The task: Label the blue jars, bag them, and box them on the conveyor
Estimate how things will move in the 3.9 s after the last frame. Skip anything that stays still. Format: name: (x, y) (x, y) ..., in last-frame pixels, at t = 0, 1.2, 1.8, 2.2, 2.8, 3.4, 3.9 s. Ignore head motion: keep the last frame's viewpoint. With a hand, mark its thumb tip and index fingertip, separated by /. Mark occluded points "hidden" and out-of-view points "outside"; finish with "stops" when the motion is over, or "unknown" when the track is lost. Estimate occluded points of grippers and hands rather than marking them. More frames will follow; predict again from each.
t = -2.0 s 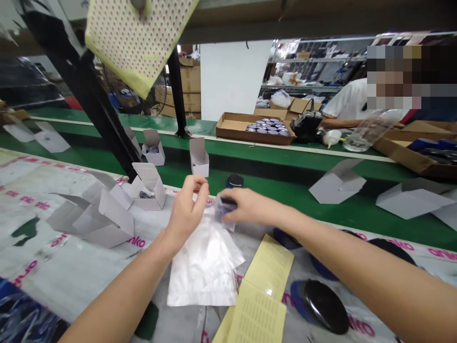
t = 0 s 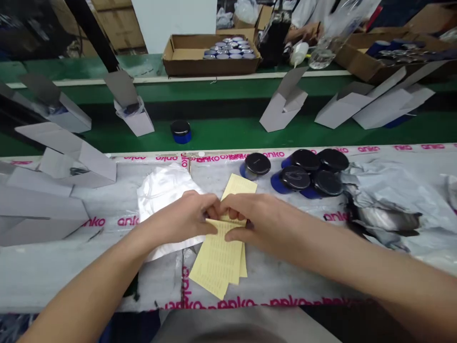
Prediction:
yellow label sheet: (221, 252) (211, 233) (215, 232) (221, 225) (217, 227) (219, 216) (218, 217)
left hand: (216, 231)/(221, 223) (227, 212)/(226, 211) (231, 215)/(232, 196) (232, 209)/(234, 194) (234, 207)/(232, 184) (230, 203)/(223, 179) (231, 203)/(223, 178)
right hand: (229, 227)/(225, 221) (237, 206)/(232, 214) (236, 206)/(234, 211) (235, 197)/(237, 200) (236, 197)/(231, 202) (235, 187)/(238, 192) (236, 196)/(226, 196)

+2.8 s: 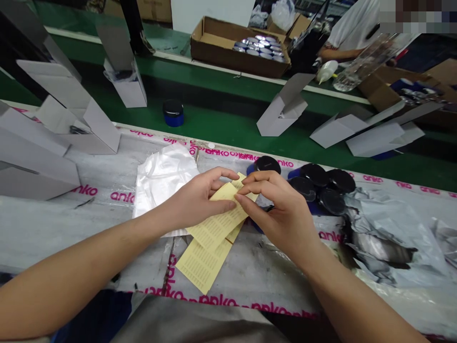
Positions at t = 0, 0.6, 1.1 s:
yellow label sheet: (218, 220) (222, 210) (220, 210)
left hand: (240, 203)/(241, 181) (236, 199)/(232, 173) (237, 199)/(233, 173)
right hand: (244, 194)/(238, 198) (246, 183)/(248, 189) (244, 193)/(234, 191)

